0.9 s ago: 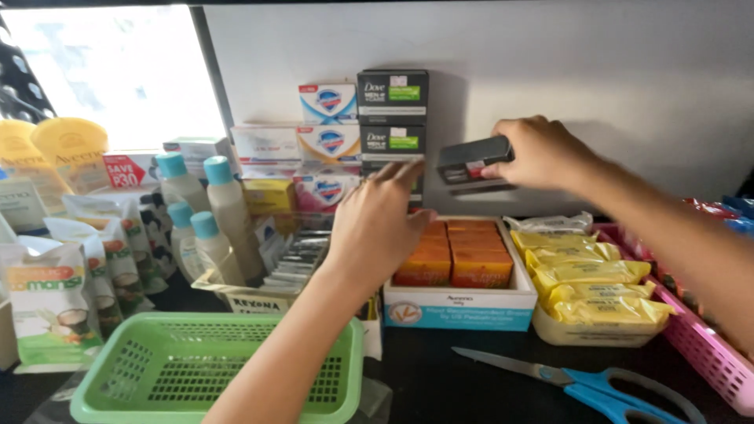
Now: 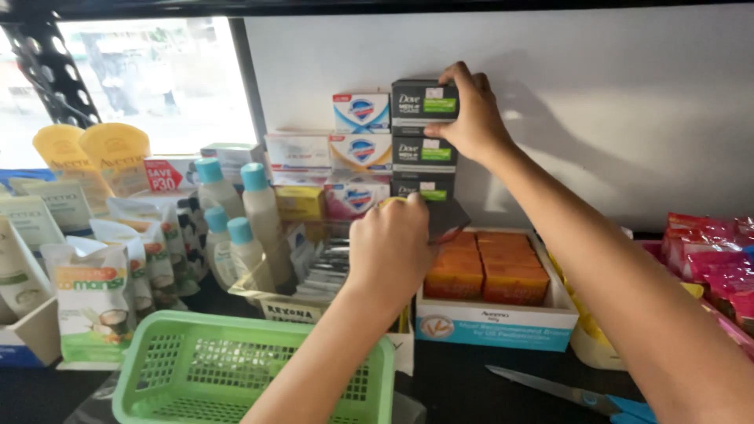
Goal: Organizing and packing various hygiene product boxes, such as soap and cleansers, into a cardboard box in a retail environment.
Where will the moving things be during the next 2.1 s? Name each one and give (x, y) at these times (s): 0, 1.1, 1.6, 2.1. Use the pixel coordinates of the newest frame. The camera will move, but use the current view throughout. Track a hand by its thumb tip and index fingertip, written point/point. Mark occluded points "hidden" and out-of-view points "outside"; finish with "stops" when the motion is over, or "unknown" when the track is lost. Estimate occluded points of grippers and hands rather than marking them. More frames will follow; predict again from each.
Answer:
dark gray soap box with red label: (438, 219) (463, 171) (434, 138) (434, 151)
dark gray Dove Men soap box with green label: (424, 101) (507, 279) (521, 285) (521, 285)
dark gray Dove Men soap box with green label: (424, 150) hidden (450, 146) (490, 122)
left hand: (437, 244)/(414, 223) (468, 205)/(435, 160) (439, 167)/(398, 127) (433, 181)/(397, 145)
right hand: (428, 131)/(445, 82) (523, 280)/(527, 248) (431, 169)/(452, 117) (477, 144)/(495, 108)

